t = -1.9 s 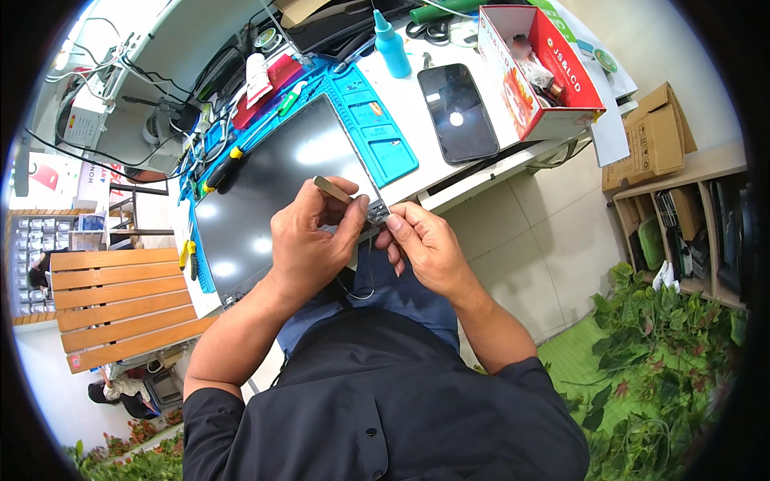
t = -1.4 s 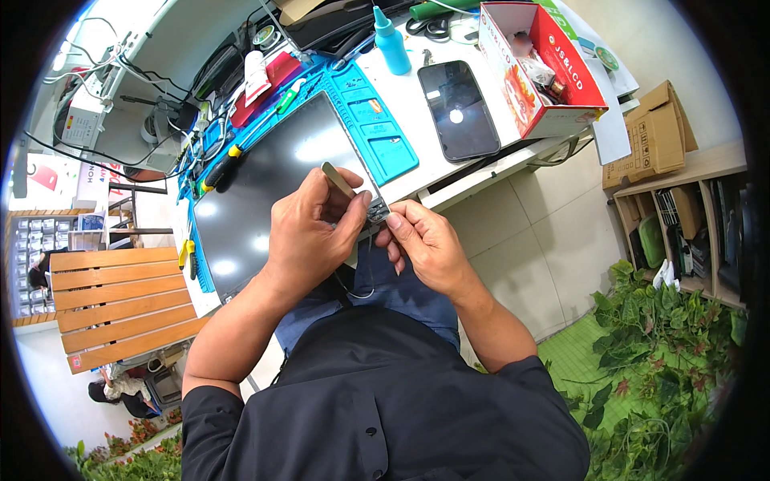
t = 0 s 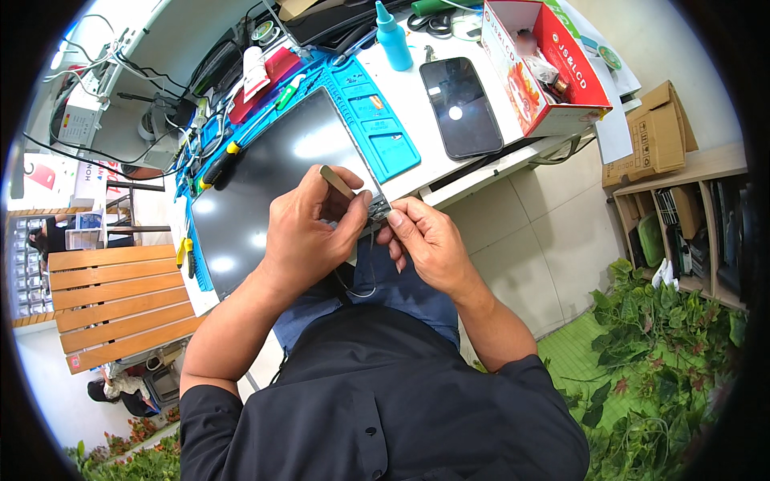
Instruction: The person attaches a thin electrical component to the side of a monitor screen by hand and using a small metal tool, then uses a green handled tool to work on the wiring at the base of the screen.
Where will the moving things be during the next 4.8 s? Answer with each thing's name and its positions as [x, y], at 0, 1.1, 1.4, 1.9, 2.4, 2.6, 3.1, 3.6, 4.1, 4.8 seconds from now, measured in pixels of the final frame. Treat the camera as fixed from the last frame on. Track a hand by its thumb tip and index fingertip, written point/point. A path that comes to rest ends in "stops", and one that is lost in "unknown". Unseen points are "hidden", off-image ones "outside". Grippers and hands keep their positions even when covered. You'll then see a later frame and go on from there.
metal tweezers: [342, 186] [343, 185] [343, 190] [339, 196] [352, 204] [353, 204] [353, 204] [344, 215] [337, 212] [335, 204]
left hand: [366, 197]/[351, 186] [368, 193]/[353, 186] [368, 198]/[354, 193] [365, 202]/[351, 199] [367, 207]/[362, 198] [369, 208]/[364, 196] [370, 207]/[363, 197] [368, 211]/[360, 206] [363, 207]/[352, 201] [363, 206]/[347, 198]
right hand: [391, 213]/[377, 220] [392, 213]/[379, 221] [392, 212]/[379, 220] [392, 213]/[378, 221] [391, 212]/[379, 222] [391, 212]/[379, 222] [391, 212]/[380, 225] [393, 216]/[396, 212] [393, 198]/[387, 189] [392, 198]/[388, 190]

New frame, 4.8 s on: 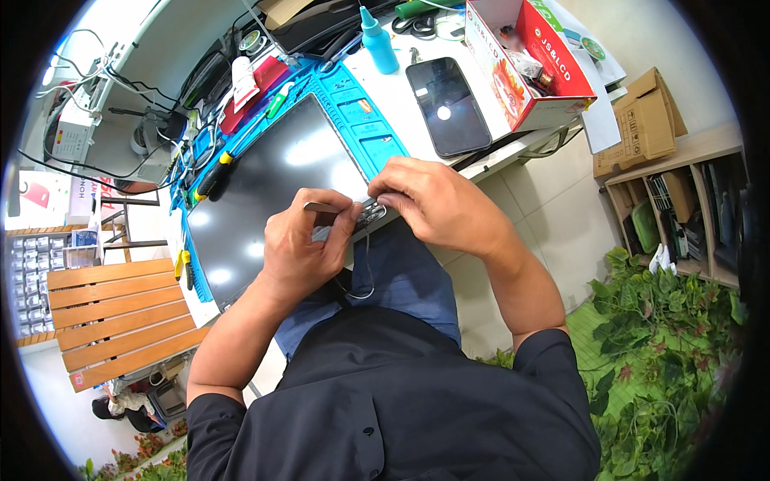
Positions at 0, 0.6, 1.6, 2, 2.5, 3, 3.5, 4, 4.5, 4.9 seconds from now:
metal tweezers: [330, 208] [342, 201] [331, 221] [329, 221] [324, 210] [324, 210] [324, 206] [311, 210] stops
left hand: [356, 209]/[341, 202] [360, 210]/[352, 198] [360, 211]/[347, 209] [359, 211]/[344, 208] [356, 208]/[337, 203] [351, 207]/[338, 202] [350, 207]/[336, 200] [340, 209]/[325, 203] [333, 212]/[315, 205] [338, 217]/[319, 208]

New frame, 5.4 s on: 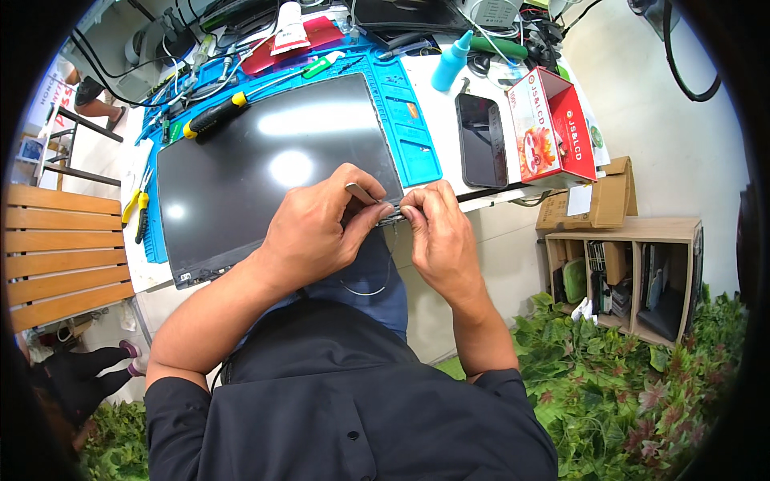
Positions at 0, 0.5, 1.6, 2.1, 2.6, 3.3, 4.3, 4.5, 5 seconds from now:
metal tweezers: [363, 195] [370, 195] [370, 187] [369, 186] [367, 185] [366, 183] [364, 179] stops

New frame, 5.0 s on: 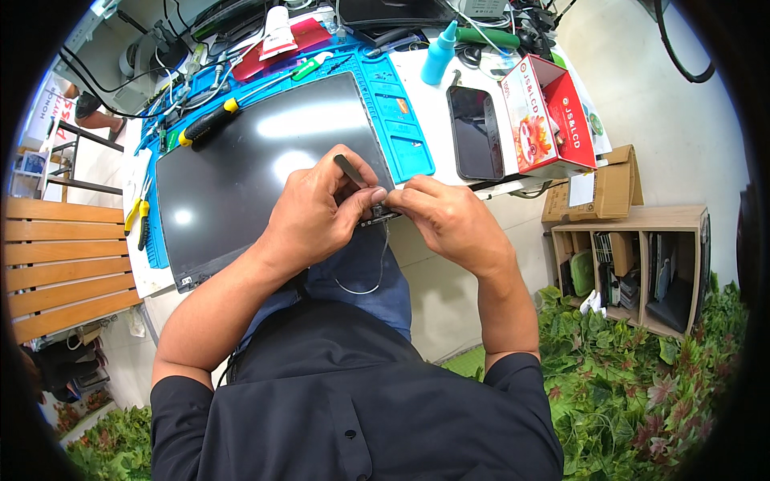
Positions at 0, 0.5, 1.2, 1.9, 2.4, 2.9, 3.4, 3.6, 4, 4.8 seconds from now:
metal tweezers: [355, 174] [353, 173] [354, 179] [339, 174] [358, 180] [363, 168] [375, 169] [378, 164] [375, 168] [320, 164]
left hand: [375, 195]/[363, 185] [377, 195]/[363, 185] [374, 198]/[362, 185] [369, 192]/[352, 176] [382, 199]/[362, 184] [383, 190]/[368, 172] [389, 192]/[371, 173] [388, 188]/[374, 170] [387, 189]/[374, 175] [348, 174]/[329, 162]
right hand: [406, 212]/[391, 200] [403, 211]/[401, 201] [402, 209]/[405, 203] [430, 215]/[433, 222] [399, 234]/[410, 243] [400, 231]/[410, 241] [389, 233]/[399, 240] [387, 235]/[397, 241] [387, 237]/[397, 243] [398, 226]/[406, 234]

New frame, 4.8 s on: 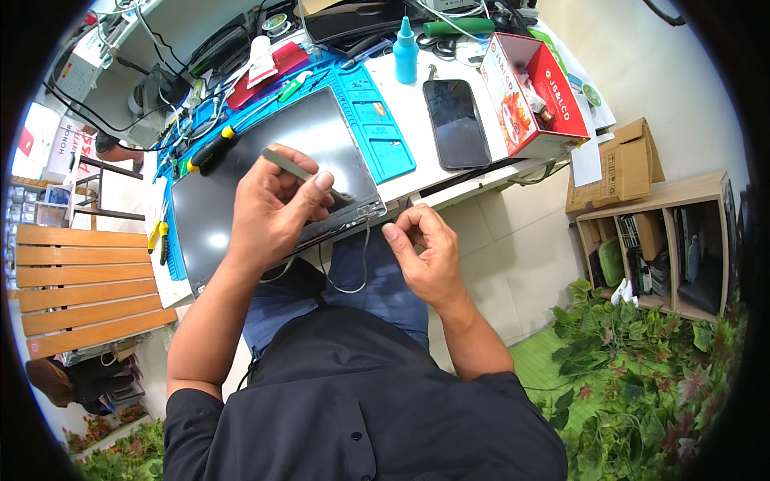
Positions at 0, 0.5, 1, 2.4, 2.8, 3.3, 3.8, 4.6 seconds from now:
metal tweezers: [301, 173] [249, 254] [263, 245] [337, 206] [333, 208] [176, 203] [182, 124] hidden
thin gray wire: [365, 259] [371, 259] [377, 259] [373, 259] [373, 258] [360, 285] stops
left hand: [326, 179]/[310, 171] [274, 258]/[252, 255] [267, 249]/[268, 242] [351, 208]/[342, 202] [348, 212]/[340, 205] [180, 208]/[181, 189] [189, 127]/[186, 116] [153, 296]/[150, 288]
right hand: [389, 225]/[400, 233] [402, 213]/[396, 228] [412, 220]/[418, 243] [400, 209]/[405, 229] [402, 208]/[401, 223] [449, 199]/[450, 207] [391, 123]/[401, 121] [413, 99]/[416, 93]

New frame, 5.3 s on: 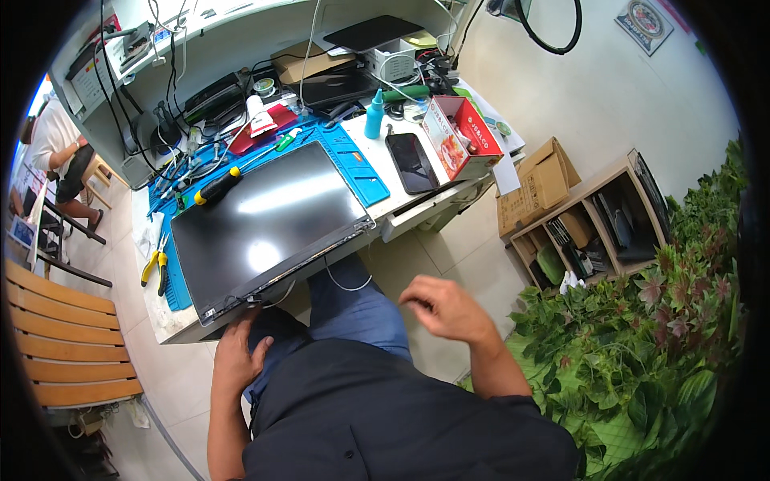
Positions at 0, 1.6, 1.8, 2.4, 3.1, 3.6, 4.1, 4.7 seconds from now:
green-handled tool with a thin metal rod: [404, 93] [404, 93] [382, 72] [312, 77] [279, 103] [292, 265] stops
left hand: [268, 340]/[255, 313] [388, 81]/[393, 65] [382, 69]/[369, 64] [302, 68]/[317, 91] [269, 105]/[287, 112] [289, 251]/[315, 245] [294, 256]/[312, 250] [295, 265]/[311, 257]
right hand: [412, 302]/[408, 298] [426, 287]/[415, 282] [431, 286]/[420, 280] [428, 281]/[417, 276] [425, 271]/[415, 266] [404, 267]/[391, 263] stops

